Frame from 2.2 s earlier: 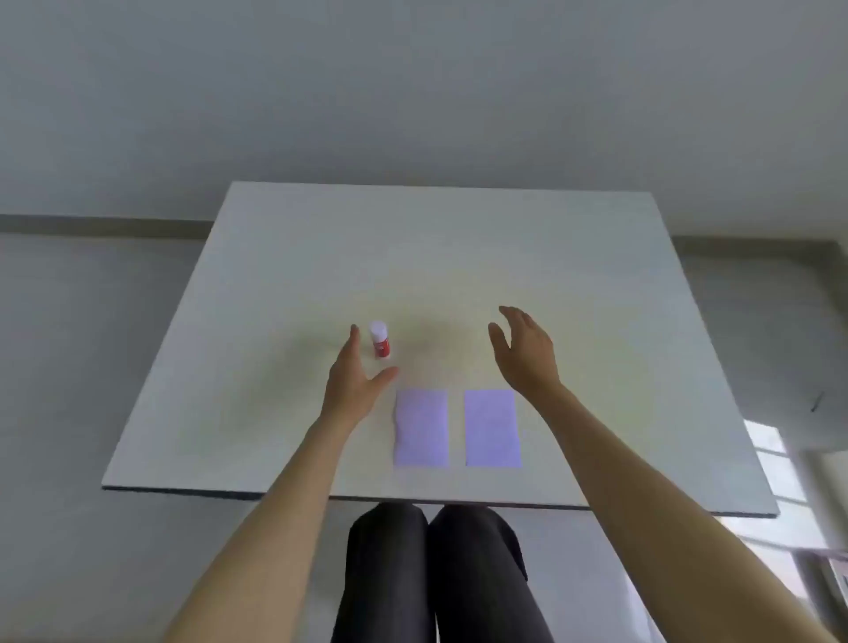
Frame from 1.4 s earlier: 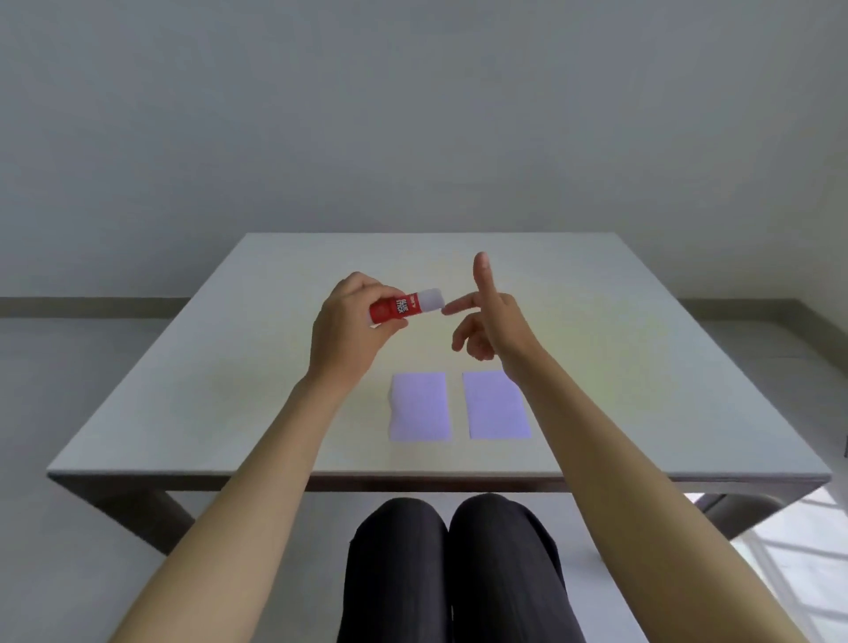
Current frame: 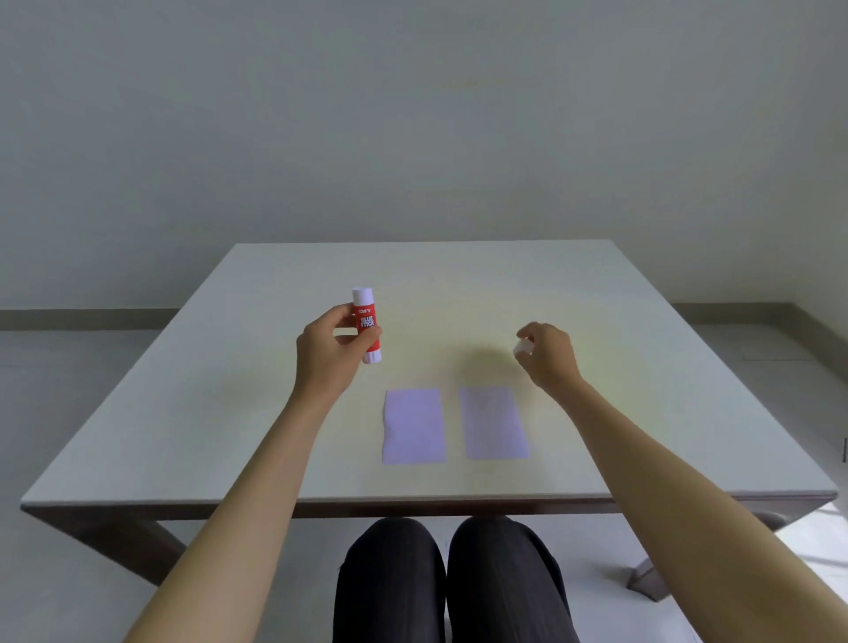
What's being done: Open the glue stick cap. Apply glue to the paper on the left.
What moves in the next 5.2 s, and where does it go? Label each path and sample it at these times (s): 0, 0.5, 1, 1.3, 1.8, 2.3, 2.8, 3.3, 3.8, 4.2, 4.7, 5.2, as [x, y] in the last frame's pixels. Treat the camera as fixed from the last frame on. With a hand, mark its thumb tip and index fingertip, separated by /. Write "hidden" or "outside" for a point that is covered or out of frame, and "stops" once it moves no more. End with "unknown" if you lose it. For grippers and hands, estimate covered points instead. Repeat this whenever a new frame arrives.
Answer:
red and white glue stick: [367, 325] [404, 314] [437, 325] [451, 321] [438, 318] [432, 316] [431, 323] [455, 369] [424, 403] [435, 401] [437, 444] [464, 430]
left hand: [375, 328]/[371, 314] [416, 307]/[398, 309] [449, 322]/[430, 320] [460, 318]/[442, 317] [447, 315]/[428, 314] [435, 315]/[437, 312] [427, 322]/[440, 309] [395, 405]/[397, 363] [406, 439]/[403, 381] [407, 452]/[403, 381] stops
right hand: [527, 348]/[521, 337] [443, 335]/[451, 305] [461, 322]/[433, 353] [471, 323]/[455, 362] [459, 324]/[438, 365] [455, 330]/[436, 351] [456, 334]/[424, 365] [457, 361]/[458, 367] [414, 405]/[411, 391] [425, 402]/[421, 390] [426, 451]/[415, 436] [453, 433]/[444, 422]

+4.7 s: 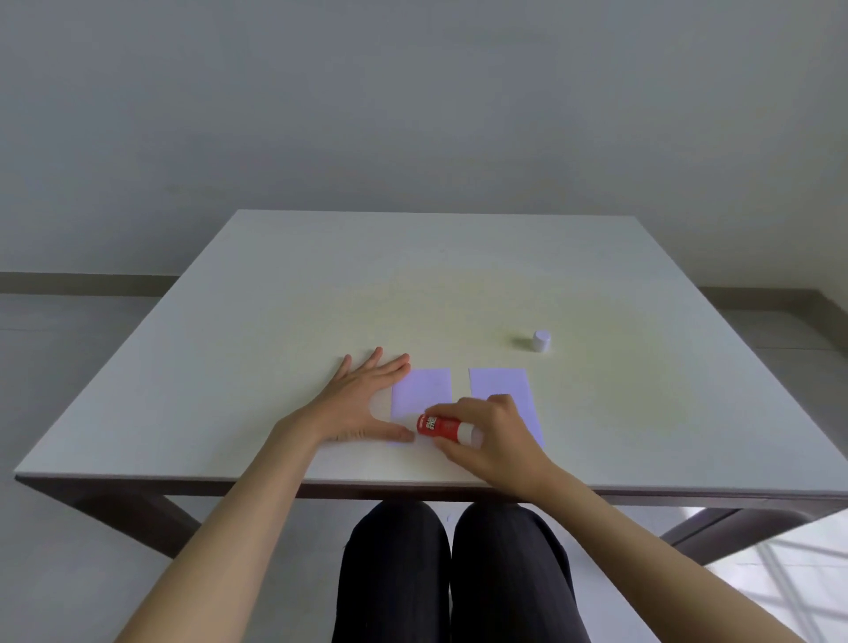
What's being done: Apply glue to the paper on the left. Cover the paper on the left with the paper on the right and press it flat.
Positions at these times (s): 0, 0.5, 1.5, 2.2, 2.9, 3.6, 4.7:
red and white glue stick: [447, 428] [476, 415] [464, 370] [389, 324] [364, 325] stops
lavender paper with writing on one side: [421, 403] [421, 403] [421, 403] [421, 403] [416, 419] [494, 332] [502, 395]
left hand: [416, 436]/[411, 357] [413, 433]/[409, 359] [412, 433]/[407, 354] [397, 318]/[397, 334] [388, 320]/[355, 320] [461, 362]/[464, 363] [474, 404]/[475, 409]
right hand: [435, 435]/[424, 419] [464, 418]/[455, 405] [460, 370]/[452, 370] [452, 381]/[440, 381] [399, 508]/[419, 482] [532, 370]/[532, 375] [535, 417]/[544, 429]

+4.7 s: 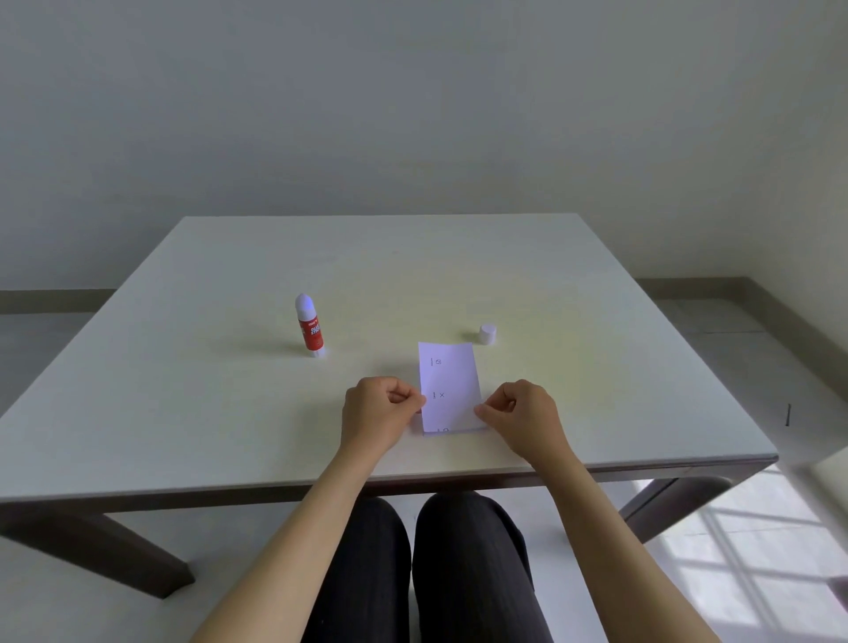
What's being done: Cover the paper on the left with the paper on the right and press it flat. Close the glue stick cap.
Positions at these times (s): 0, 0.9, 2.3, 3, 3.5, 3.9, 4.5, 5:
red and white glue stick: [311, 326] [311, 326] [311, 326] [311, 326] [311, 326] [312, 323] [372, 322] [378, 324]
lavender paper with writing on one side: [449, 387] [408, 395] [391, 396] stops
left hand: [421, 398]/[421, 402] [388, 399]/[386, 360] [388, 426]/[377, 361] [386, 425]/[378, 363] [315, 346]/[312, 334] [320, 323]/[325, 339] [376, 318]/[384, 311] [385, 317]/[387, 317]
right hand: [480, 407]/[488, 417] [442, 413]/[418, 376] [390, 449]/[399, 385] [376, 431]/[384, 374] [381, 426]/[391, 364] [389, 407]/[409, 349] [379, 359]/[392, 363] [387, 359]/[403, 364]

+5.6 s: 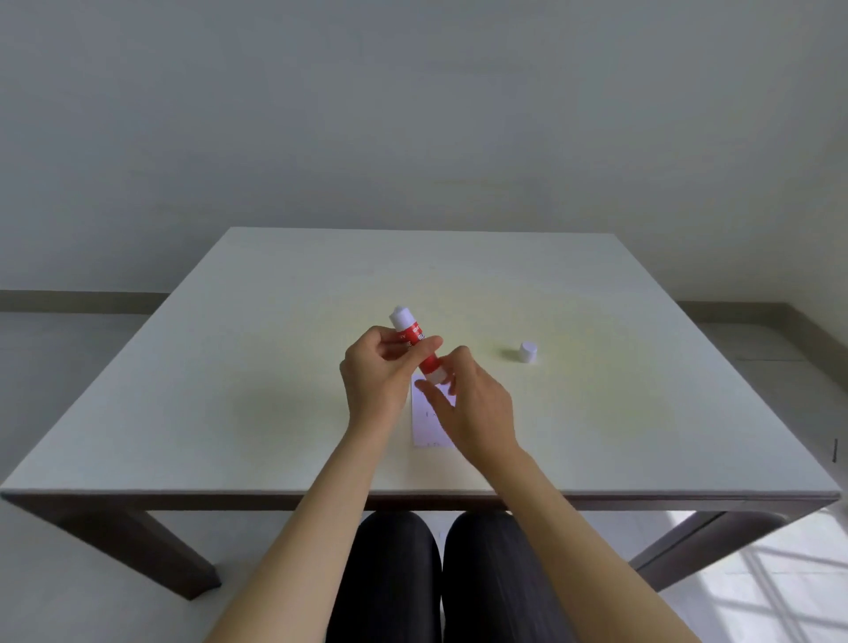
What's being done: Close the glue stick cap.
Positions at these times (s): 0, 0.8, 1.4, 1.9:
red and white glue stick: [419, 345] [402, 354] [393, 360] [391, 347]
white glue stick cap: [527, 351] [445, 332] [419, 349] [408, 332]
left hand: [439, 337]/[418, 341] [418, 362]/[396, 350] [410, 368]/[388, 353] [408, 361]/[377, 350]
right hand: [415, 382]/[441, 368] [445, 339]/[446, 323] [409, 352]/[414, 345] [426, 314]/[456, 361]

